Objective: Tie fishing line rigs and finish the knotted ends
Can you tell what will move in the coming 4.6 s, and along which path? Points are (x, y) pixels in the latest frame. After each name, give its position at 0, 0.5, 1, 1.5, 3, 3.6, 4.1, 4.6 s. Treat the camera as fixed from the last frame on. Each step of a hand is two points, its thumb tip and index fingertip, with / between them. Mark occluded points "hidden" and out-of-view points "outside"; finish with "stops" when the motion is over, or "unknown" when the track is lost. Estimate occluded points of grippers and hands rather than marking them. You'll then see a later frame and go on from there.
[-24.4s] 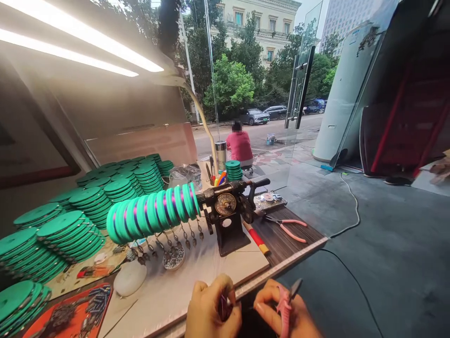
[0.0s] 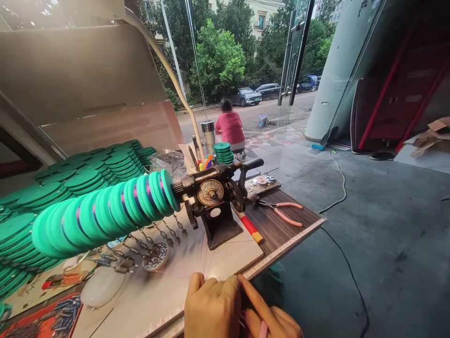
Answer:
pink-handled scissors: hidden hidden hidden outside outside (267, 323) (215, 308) (259, 302)
bunch of thin pink fishing lines: (205, 267) (207, 266) (208, 266) (209, 274) (188, 319) (178, 296) (181, 298) (224, 318)
left hand: (236, 292)/(233, 300) (232, 282)/(234, 296) (234, 279)/(234, 298) (225, 292)/(228, 308) outside outside/(214, 296) outside/(212, 277) (226, 319)/(228, 324)

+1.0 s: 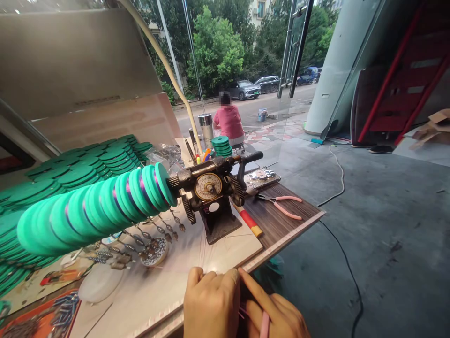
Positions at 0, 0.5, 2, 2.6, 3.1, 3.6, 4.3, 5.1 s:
pink-handled scissors: hidden (263, 334) (251, 336) (266, 316) (212, 304) (257, 297) (276, 302) outside
bunch of thin pink fishing lines: (206, 261) (207, 270) (185, 317) (175, 293) (178, 294) (222, 314) (236, 311) (235, 311)
left hand: (232, 274)/(232, 293) (224, 287)/(227, 303) outside outside/(211, 291) outside/(209, 273) (224, 314)/(226, 319) (235, 316)/(241, 319) (229, 279)/(231, 293)

